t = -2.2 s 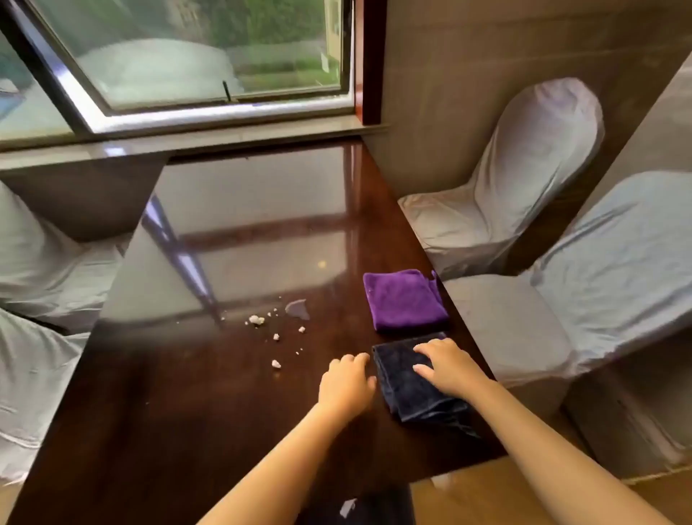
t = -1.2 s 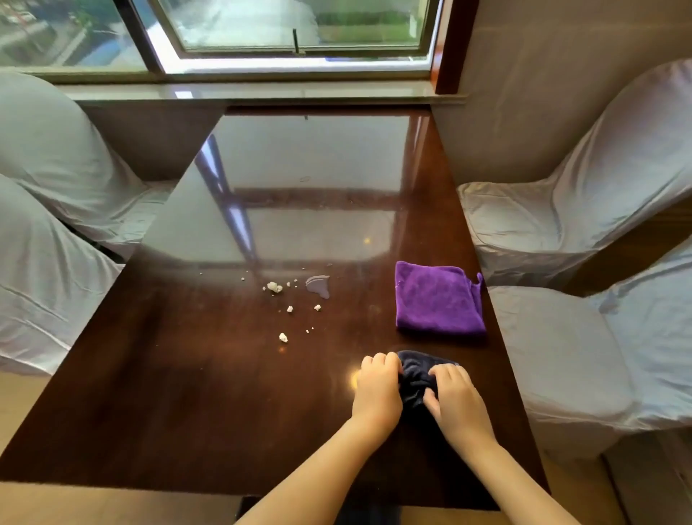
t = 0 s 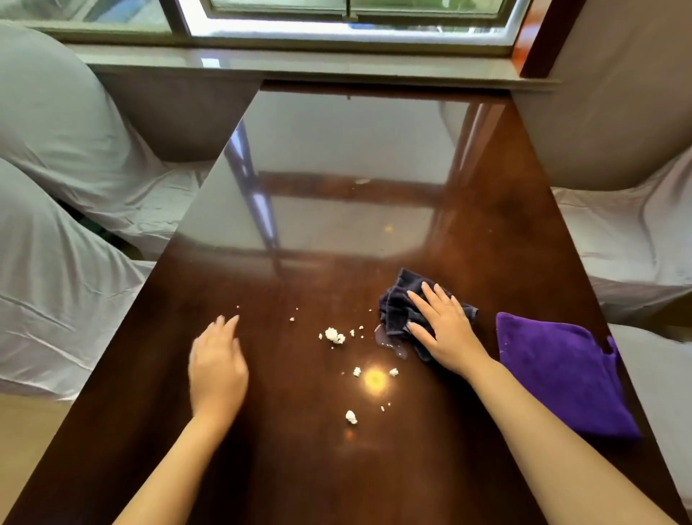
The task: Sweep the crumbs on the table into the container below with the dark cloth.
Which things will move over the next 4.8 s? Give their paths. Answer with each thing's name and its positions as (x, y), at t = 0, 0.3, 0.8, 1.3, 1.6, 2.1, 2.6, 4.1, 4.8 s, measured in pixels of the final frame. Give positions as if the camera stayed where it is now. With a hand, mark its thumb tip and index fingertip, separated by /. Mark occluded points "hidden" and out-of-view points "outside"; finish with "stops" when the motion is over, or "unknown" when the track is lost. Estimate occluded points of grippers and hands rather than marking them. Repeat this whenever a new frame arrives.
dark navy cloth: (416, 314) (361, 332) (350, 419) (313, 300) (280, 319) (303, 423) outside outside outside
white crumbs: (353, 363) (344, 370) (335, 433) (342, 429) (342, 429) (335, 449) outside outside outside
left hand: (232, 347)/(233, 322) (226, 379)/(216, 352) (231, 377)/(214, 353) (232, 377)/(215, 352) (232, 378)/(216, 352) (240, 442)/(224, 407) (273, 480)/(251, 442) outside/(269, 487) outside/(272, 487)
right hand: (410, 320)/(411, 288) (359, 338)/(350, 312) (360, 402)/(345, 387) (323, 285)/(316, 274) (281, 325)/(275, 298) (317, 430)/(294, 411) outside/(345, 510) outside outside

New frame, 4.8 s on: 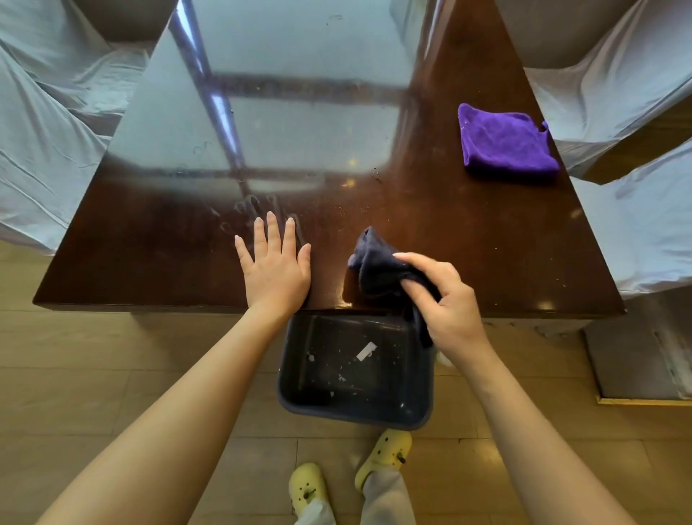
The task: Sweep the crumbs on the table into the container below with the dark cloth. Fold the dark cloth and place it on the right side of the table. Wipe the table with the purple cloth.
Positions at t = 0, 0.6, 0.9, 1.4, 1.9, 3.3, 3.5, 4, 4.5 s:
dark navy cloth: (389, 273) (366, 331) (398, 326) (371, 308) (379, 320) (541, 235) stops
purple cloth: (505, 142) (505, 142) (505, 142) (505, 142) (505, 142) (505, 142) (505, 142) (500, 140) (352, 138)
left hand: (304, 245)/(287, 216) (304, 245)/(286, 217) (305, 245)/(286, 217) (305, 246)/(286, 217) (305, 247)/(287, 217) (540, 243)/(529, 222) (508, 208)/(500, 192) (323, 178)/(337, 163) (236, 154)/(244, 143)
right hand: (404, 282)/(397, 254) (378, 344)/(368, 318) (412, 316)/(401, 290) (375, 343)/(362, 312) (403, 328)/(391, 300) (547, 220)/(537, 204) (520, 154)/(512, 147) (461, 145)/(474, 128) (321, 155)/(318, 134)

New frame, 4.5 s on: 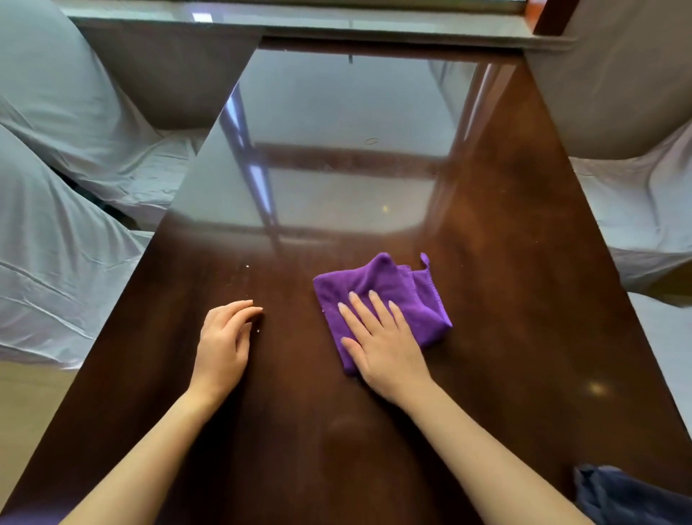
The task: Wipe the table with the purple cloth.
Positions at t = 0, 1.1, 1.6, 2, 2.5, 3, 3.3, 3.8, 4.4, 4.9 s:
purple cloth: (381, 311) (250, 249) (326, 362) (384, 268) (396, 430) (416, 448) (464, 436) (378, 296) (388, 497) (297, 403)
left hand: (245, 328)/(256, 312) (206, 361)/(195, 336) (210, 364)/(192, 329) (225, 415)/(201, 373) (225, 408)/(201, 372) (226, 409)/(203, 373) (228, 410)/(205, 372) (226, 408)/(204, 371) (202, 441)/(189, 398) (198, 445)/(190, 400)
right hand: (342, 339)/(341, 305) (230, 274)/(226, 243) (321, 403)/(303, 361) (365, 289)/(362, 258) (415, 478)/(383, 436) (407, 505)/(392, 445) (447, 473)/(444, 422) (351, 317)/(354, 285) outside/(364, 489) (275, 443)/(273, 394)

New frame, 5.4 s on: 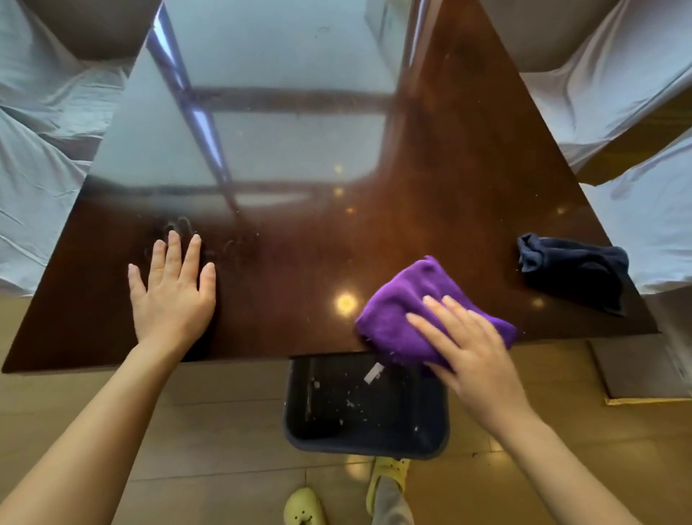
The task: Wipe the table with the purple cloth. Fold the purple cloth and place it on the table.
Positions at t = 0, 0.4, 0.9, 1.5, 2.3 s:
purple cloth: (428, 314) (471, 330) (424, 339) (603, 153) (552, 176)
left hand: (209, 266)/(194, 235) (209, 267)/(192, 237) (424, 365)/(438, 293) (556, 143)/(560, 128) (519, 179)/(516, 178)
right hand: (424, 370)/(413, 314) (466, 373)/(464, 328) (424, 357)/(436, 301) (629, 158)/(611, 109) (576, 196)/(546, 170)

